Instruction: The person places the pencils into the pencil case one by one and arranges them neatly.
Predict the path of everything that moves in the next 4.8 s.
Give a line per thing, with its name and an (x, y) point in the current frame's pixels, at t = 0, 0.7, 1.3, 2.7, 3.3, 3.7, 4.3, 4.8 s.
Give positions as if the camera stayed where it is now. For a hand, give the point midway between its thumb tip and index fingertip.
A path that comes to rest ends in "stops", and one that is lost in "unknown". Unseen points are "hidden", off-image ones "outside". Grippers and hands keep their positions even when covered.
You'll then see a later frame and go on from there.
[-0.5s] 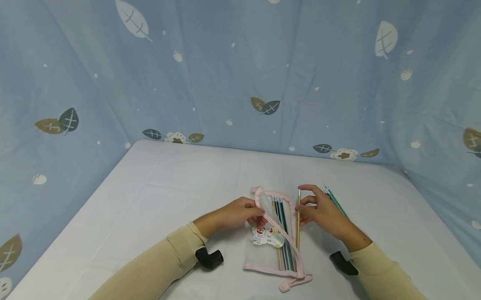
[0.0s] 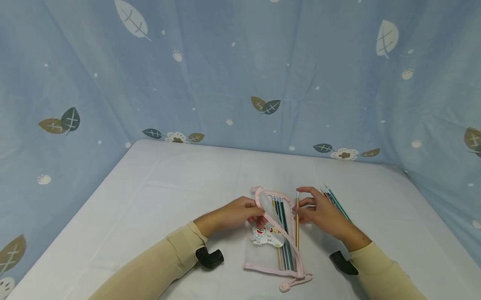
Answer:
right hand: (295, 200) (291, 203) (293, 202) (283, 208) (281, 207) (286, 205) (303, 199) (313, 196)

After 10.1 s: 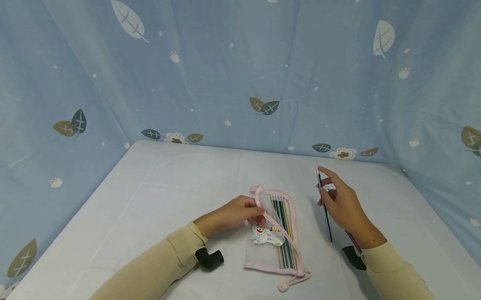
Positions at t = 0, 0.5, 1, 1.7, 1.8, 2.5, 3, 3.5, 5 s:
dark blue pencil: (325, 205) (321, 203) (320, 204) (318, 205) (318, 204) (314, 202) (311, 204) (307, 208) (303, 209)
right hand: (318, 179) (321, 175) (319, 177) (319, 177) (320, 176) (321, 174) (316, 176) (312, 180) (306, 183)

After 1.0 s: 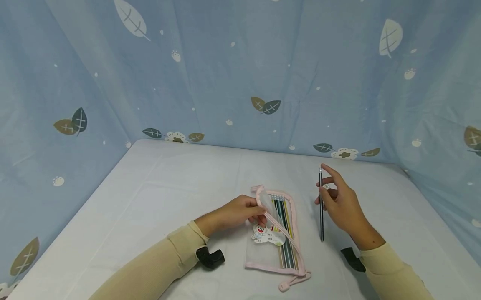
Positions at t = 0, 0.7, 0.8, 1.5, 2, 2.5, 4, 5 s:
dark blue pencil: (322, 204) (319, 205) (320, 204) (315, 202) (312, 204) (309, 208) (304, 209) (300, 214)
right hand: (320, 177) (320, 177) (321, 176) (323, 174) (318, 176) (314, 180) (308, 183) (300, 189)

